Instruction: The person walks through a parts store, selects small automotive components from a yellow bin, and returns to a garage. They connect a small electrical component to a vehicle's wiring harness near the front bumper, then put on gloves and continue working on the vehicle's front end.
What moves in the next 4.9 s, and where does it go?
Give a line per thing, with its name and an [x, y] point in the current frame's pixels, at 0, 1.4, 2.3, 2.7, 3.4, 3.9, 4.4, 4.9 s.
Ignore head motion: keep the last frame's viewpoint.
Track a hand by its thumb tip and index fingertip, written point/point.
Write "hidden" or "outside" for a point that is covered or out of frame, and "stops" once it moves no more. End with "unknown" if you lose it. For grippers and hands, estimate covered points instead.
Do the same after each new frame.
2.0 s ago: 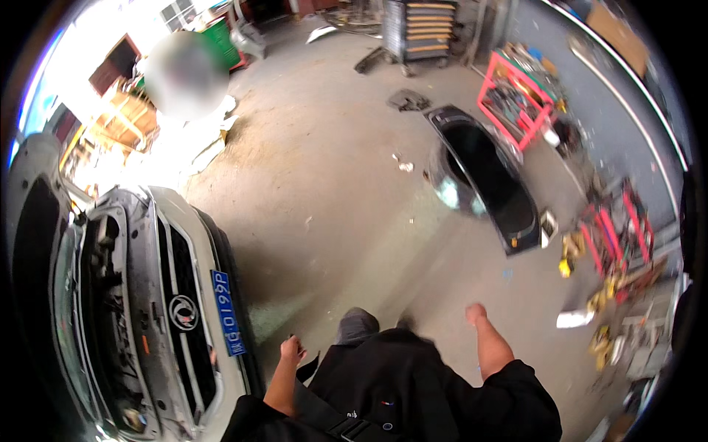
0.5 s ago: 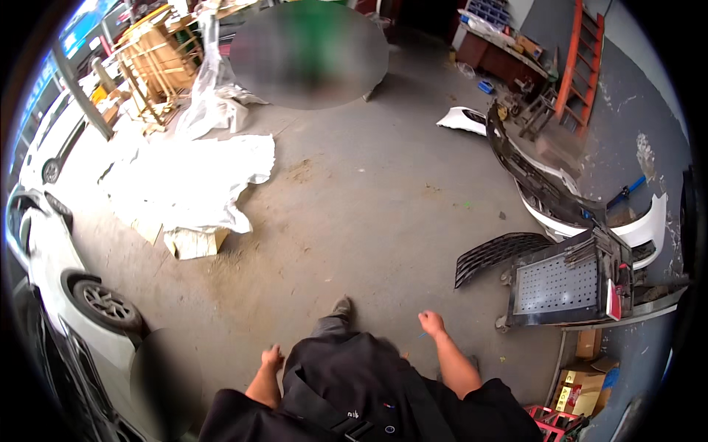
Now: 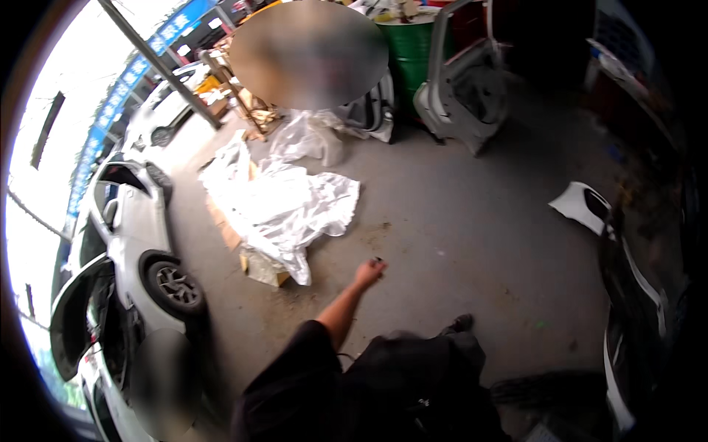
small automotive bulb: [377, 261] hidden [536, 22] outside outside [524, 5] [524, 0] hidden
left hand: [392, 266]/[386, 272] [518, 117]/[514, 119] [539, 23]/[535, 24] outside outside [525, 4]/[526, 6] [525, 1]/[524, 1] [523, 18]/[521, 18]
right hand: [499, 398]/[483, 398] [577, 71]/[577, 74] [556, 30]/[555, 32] [572, 64]/[573, 65] [561, 38]/[562, 40] [549, 30]/[550, 32] [558, 37]/[558, 38] [560, 26]/[561, 28]

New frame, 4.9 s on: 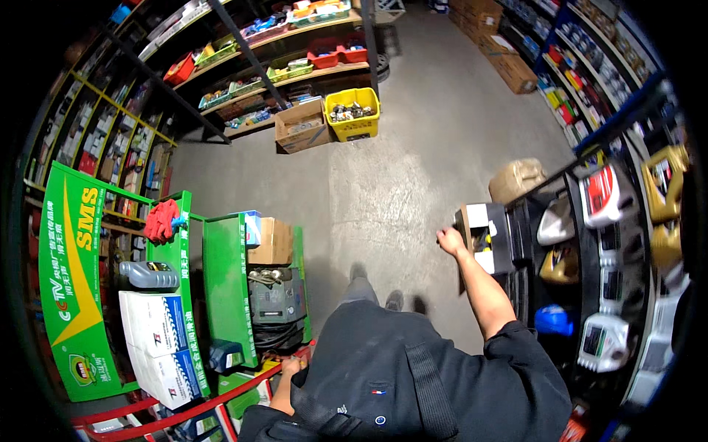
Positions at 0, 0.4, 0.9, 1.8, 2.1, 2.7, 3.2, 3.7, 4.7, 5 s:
left hand: [302, 360]/[299, 359] [319, 238]/[319, 240] [290, 171]/[287, 173] [261, 141]/[266, 148] [261, 99]/[266, 108] [258, 100]/[264, 102] [259, 108]/[265, 111] [261, 113]/[268, 115] [260, 139]/[263, 141] [246, 146]/[248, 149]
right hand: [437, 234]/[440, 237] [442, 210]/[446, 219] [406, 141]/[408, 149] [372, 116]/[374, 121] [365, 121]/[365, 125] [362, 89]/[362, 95] [373, 87]/[372, 94] [393, 98]/[396, 105] [324, 78]/[325, 84] [306, 79]/[312, 83]

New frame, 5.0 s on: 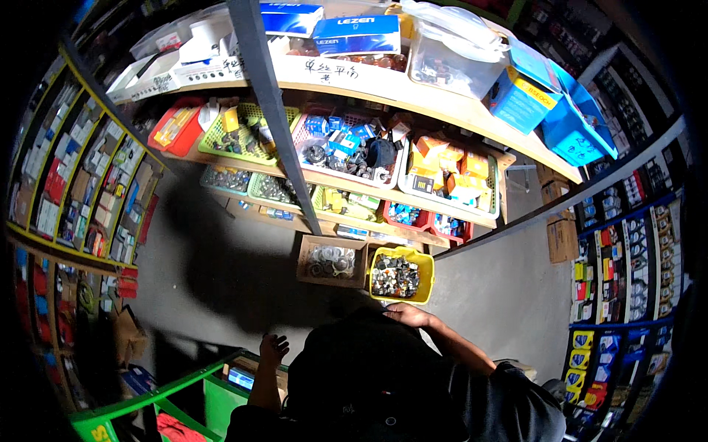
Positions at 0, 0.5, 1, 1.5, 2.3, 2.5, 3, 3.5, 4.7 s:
left hand: [270, 336]/[272, 342] [261, 322]/[267, 323] [286, 340]/[287, 340] [295, 340]/[296, 340] [297, 250]/[297, 252] [299, 252]/[299, 253] [309, 349]/[304, 347] [303, 412]/[305, 411] [268, 369]/[269, 369]
right hand: [384, 314]/[388, 319] [387, 314]/[387, 310] [413, 306]/[418, 306] [419, 313]/[412, 311] [601, 377]/[593, 375] [598, 370]/[589, 372] [412, 309]/[412, 305] [392, 332]/[391, 329] [352, 372]/[348, 368]

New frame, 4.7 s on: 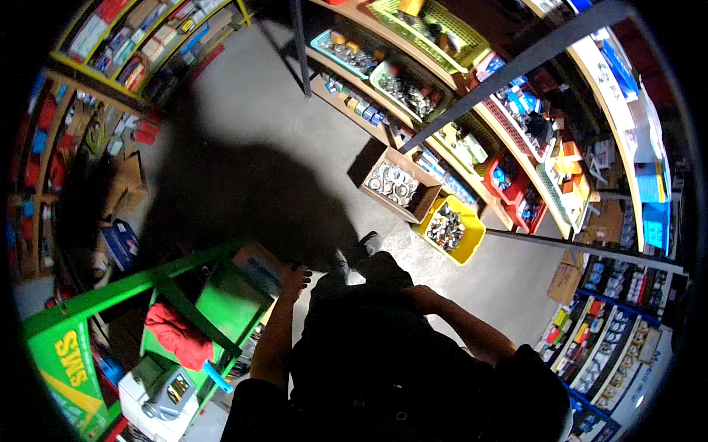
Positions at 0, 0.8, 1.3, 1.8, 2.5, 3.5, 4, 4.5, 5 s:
small automotive bulb: hidden [331, 162] [369, 151] [366, 151] [372, 163] [369, 171] [373, 174] [373, 174] [371, 145]
left hand: [305, 269]/[304, 269] [330, 166]/[332, 161] [367, 154]/[373, 151] [363, 154]/[369, 151] [368, 164]/[375, 162] [366, 173]/[375, 171] [368, 173]/[376, 171] [368, 173]/[376, 171] [366, 148]/[368, 144]
right hand: [406, 304]/[400, 298] [387, 196]/[384, 197] [414, 157]/[416, 159] [413, 153]/[415, 154] [404, 167]/[410, 168] [432, 176]/[434, 175] [438, 173]/[440, 173] [432, 171]/[436, 172] [401, 159]/[405, 162]

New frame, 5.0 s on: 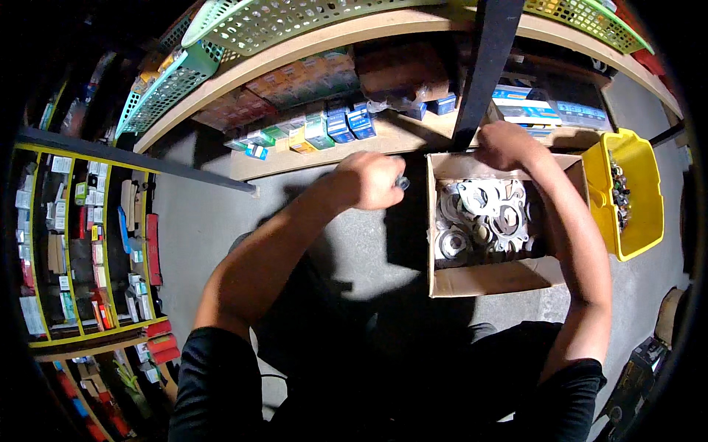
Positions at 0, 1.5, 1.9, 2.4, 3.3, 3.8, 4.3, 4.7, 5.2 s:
small automotive bulb: [403, 182] [427, 231] hidden hidden [430, 235] [427, 235] [424, 239] stops
left hand: [398, 200]/[394, 185] [410, 234]/[413, 221] [415, 245]/[418, 237] [414, 242]/[418, 235] [416, 238]/[417, 225] [411, 238]/[412, 229] stops
right hand: [481, 152]/[492, 149] [427, 134]/[425, 111] [427, 135]/[438, 134] [421, 135]/[432, 132] [413, 140]/[420, 135] [410, 132]/[413, 119] [407, 130]/[407, 109] [406, 124]/[412, 112] [405, 116]/[416, 113]

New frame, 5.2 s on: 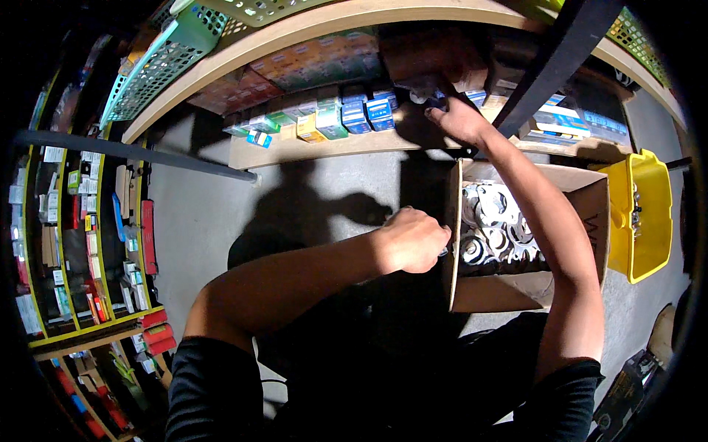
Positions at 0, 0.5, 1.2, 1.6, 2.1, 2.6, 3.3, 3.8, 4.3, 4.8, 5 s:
small automotive bulb: [444, 251] [440, 235] [433, 210] [475, 226] [428, 210] [345, 183] [525, 83] [511, 88] [498, 94] [486, 99] [491, 101]
cardboard box of metal gaskets: [524, 234] [524, 234] [524, 234] [530, 234] [494, 219] [413, 220] [389, 214] stops
left hand: [428, 251]/[432, 238] [432, 251]/[435, 238] [425, 216]/[429, 199] [466, 234]/[473, 215] [428, 223]/[423, 204] [339, 197]/[330, 179] [532, 97]/[524, 92] [510, 122]/[507, 131] [517, 116]/[511, 124] [480, 74]/[491, 84] [486, 77]/[498, 91]
right hand: [427, 109]/[438, 106] [430, 118]/[438, 112] [490, 159]/[490, 152] [629, 148]/[633, 158] [613, 159]/[613, 172] [611, 157]/[609, 168] [612, 155]/[611, 167] [614, 166]/[613, 177] stops

